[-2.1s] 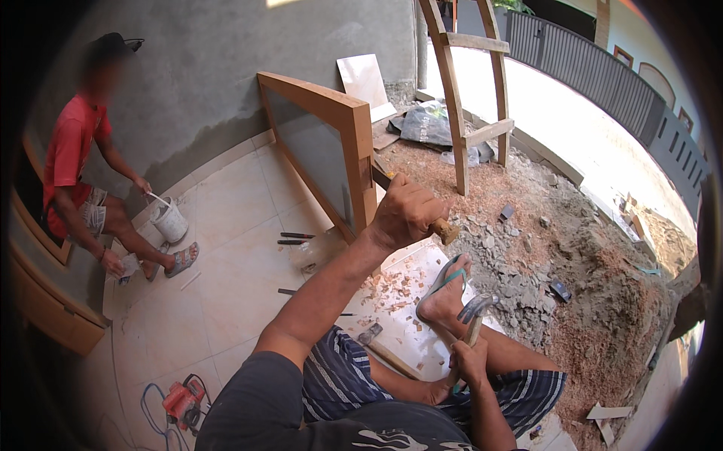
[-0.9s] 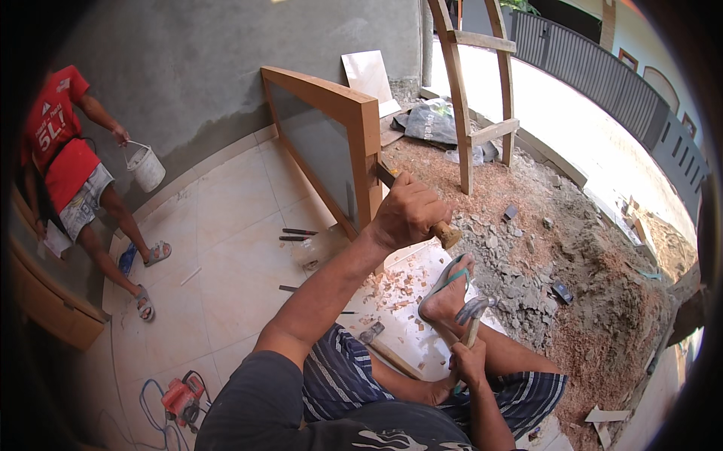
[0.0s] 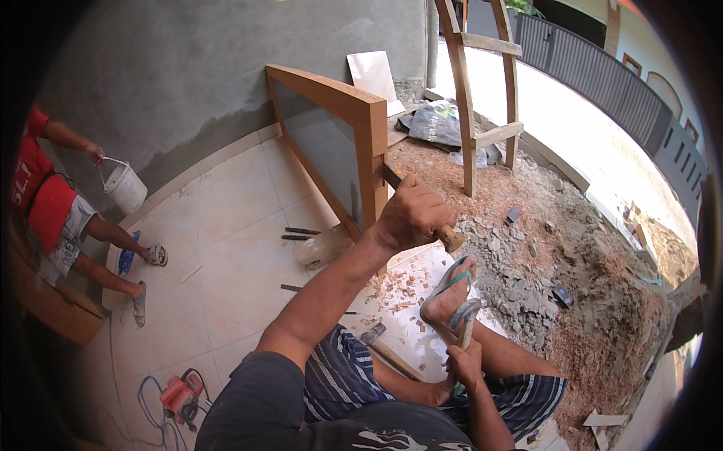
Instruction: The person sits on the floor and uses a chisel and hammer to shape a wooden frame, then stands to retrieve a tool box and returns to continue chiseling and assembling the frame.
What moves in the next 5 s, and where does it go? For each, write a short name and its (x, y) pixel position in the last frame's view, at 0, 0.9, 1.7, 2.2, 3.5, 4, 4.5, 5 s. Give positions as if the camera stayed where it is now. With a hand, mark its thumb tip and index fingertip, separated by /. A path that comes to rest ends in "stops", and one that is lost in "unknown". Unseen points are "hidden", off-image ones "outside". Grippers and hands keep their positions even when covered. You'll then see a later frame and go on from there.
wide chisel with wooden handle: (420, 206) (419, 208) (421, 197) (418, 213) (311, 338) (315, 338) (355, 346) (432, 333)
claw hammer with wooden handle: (465, 336) (465, 337) (467, 287) (447, 338) (406, 329) (413, 337) stops
left hand: (458, 212)/(432, 224) (458, 213)/(431, 225) (457, 205)/(433, 216) (440, 221)/(418, 215) (331, 333)/(317, 333) (333, 332)/(323, 332) (357, 345)/(354, 339) (410, 278)/(420, 254)
right hand: (451, 348)/(451, 349) (450, 350)/(450, 348) (435, 271)/(435, 275) (432, 347)/(434, 346) (407, 339)/(416, 326) (401, 266)/(402, 262) (364, 343)/(364, 333) (433, 355)/(429, 342)

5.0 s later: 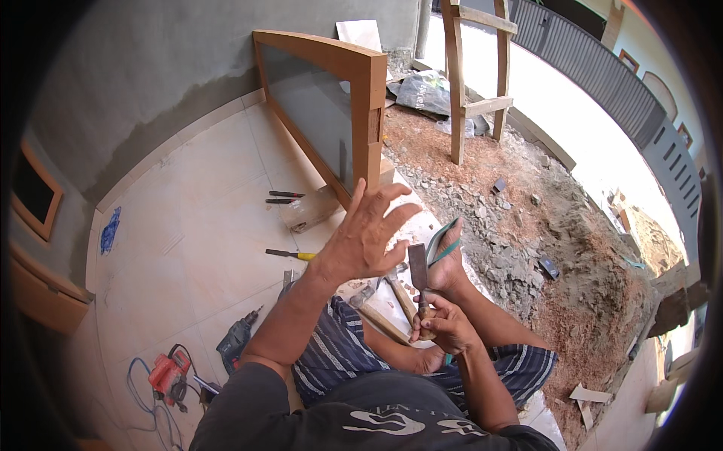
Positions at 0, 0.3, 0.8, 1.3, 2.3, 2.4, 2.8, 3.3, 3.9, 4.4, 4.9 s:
wide chisel with wooden handle: (423, 293) (413, 253) (351, 181) (325, 158) (327, 151) (326, 151) (330, 151) (326, 138) (328, 135) (327, 161) (329, 155)
left hand: (403, 232)/(413, 206) (371, 40)/(373, 34) (371, 39)/(372, 46) stops
right hand: (425, 316)/(420, 303) (407, 252)/(397, 260) (351, 166)/(343, 182) (342, 134)/(326, 150) (350, 126)/(328, 139) (350, 125)/(330, 139) (348, 125)/(330, 141) (352, 114)/(324, 125) (352, 112)/(325, 123) (349, 134)/(328, 147) (350, 131)/(327, 145)

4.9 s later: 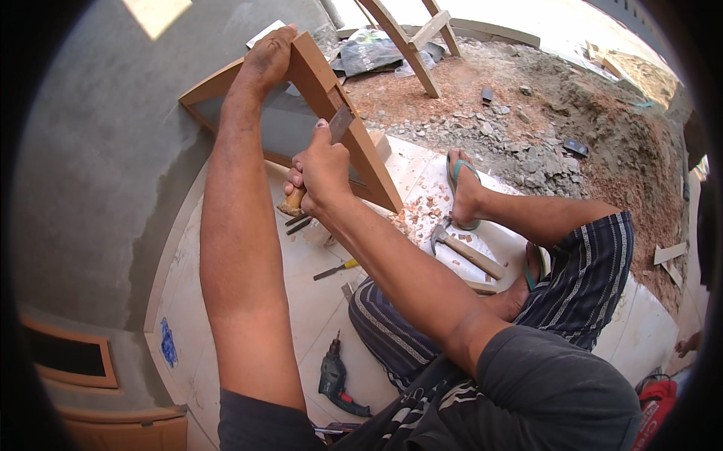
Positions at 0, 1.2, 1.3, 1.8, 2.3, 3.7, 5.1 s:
wide chisel with wooden handle: (319, 159) (331, 160) (321, 156) (314, 156) (334, 167) (327, 163) (315, 150)
right hand: (324, 124)/(310, 150) (326, 127)/(324, 152) (322, 122)/(313, 146) (318, 123)/(316, 147) (325, 138)/(330, 158) (326, 132)/(323, 157) (320, 115)/(309, 139)

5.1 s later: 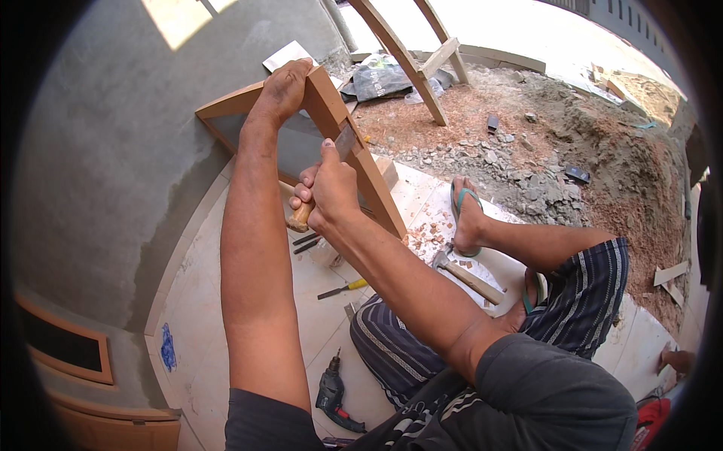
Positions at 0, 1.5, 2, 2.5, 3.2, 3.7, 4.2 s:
wide chisel with wooden handle: (323, 177) (379, 139) (394, 159) (462, 236) (477, 294) stops
metal butt hinge: (350, 309) (350, 309) (350, 309) (350, 309) (354, 308) (340, 305) (353, 147)
left hand: (300, 60)/(308, 65) (305, 58)/(307, 61) (300, 61)/(302, 64) (286, 67)/(286, 69) (359, 316)/(350, 297) (344, 307)/(336, 299) (332, 164)/(319, 163)
right hand: (329, 144)/(318, 167) (376, 131)/(392, 133) (389, 156)/(404, 157) (449, 240)/(453, 234) (478, 298)/(469, 283) (474, 300)/(467, 286) (468, 302)/(463, 294)

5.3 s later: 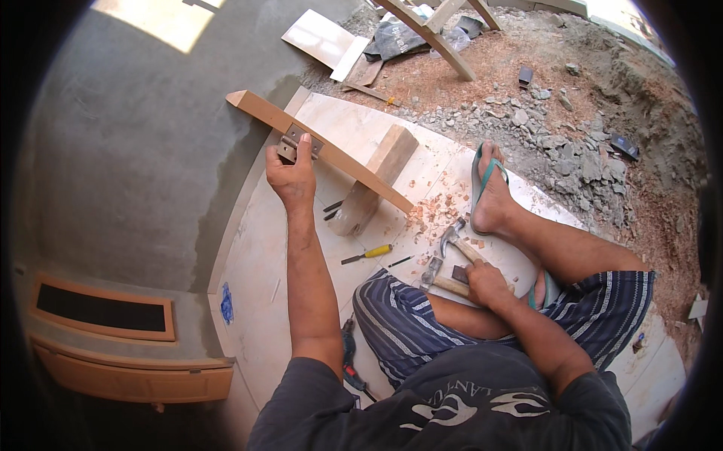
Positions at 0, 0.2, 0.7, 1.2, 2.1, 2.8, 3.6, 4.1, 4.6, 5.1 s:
wide chisel with wooden handle: (479, 283) (478, 283) (477, 282) (477, 281) (449, 277) (449, 277) (479, 285) (482, 286) (506, 285) (489, 360)
metal butt hinge: (297, 144) (297, 145) (297, 145) (299, 141) (298, 140) (301, 138) (356, 284) (375, 272) (357, 280) (357, 280)
left hand: (305, 136)/(296, 149) (305, 135)/(296, 148) (306, 134)/(301, 143) (308, 133)/(307, 140) (312, 132)/(313, 139) (313, 131)/(314, 135) (354, 280)/(355, 279) (371, 273)/(368, 271) (386, 344)/(381, 337) (404, 362)/(389, 351)
right hand: (473, 284)/(472, 274) (471, 284)/(470, 274) (470, 282)/(471, 273) (475, 283)/(475, 275) (316, 144)/(313, 138) (324, 146)/(319, 132) (494, 279)/(497, 270) (492, 278)/(493, 270) (507, 264)/(506, 256) (616, 215)/(602, 122)

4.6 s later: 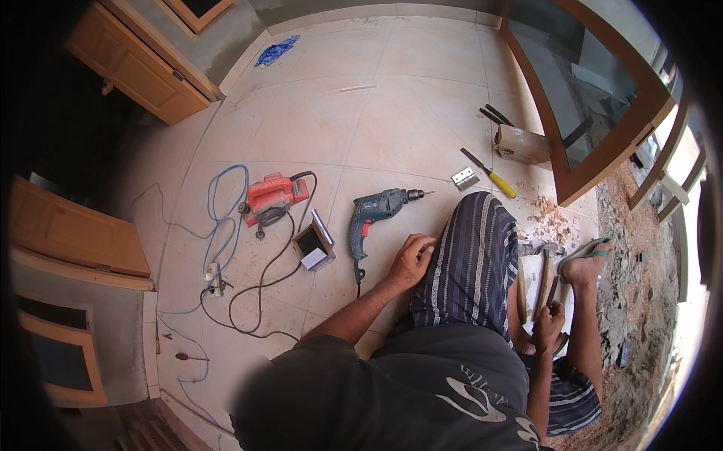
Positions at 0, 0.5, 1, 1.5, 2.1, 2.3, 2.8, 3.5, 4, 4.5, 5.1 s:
wide chisel with wooden handle: (551, 321) hidden hidden (688, 288) (665, 298) (642, 303) (629, 386) (667, 361) hidden (653, 90) outside
left hand: (429, 249)/(433, 239) (402, 273)/(403, 251) (383, 261)/(397, 247) (399, 282)/(401, 254) (407, 291)/(404, 259) (402, 285)/(399, 255) (546, 323)/(534, 316) unknown

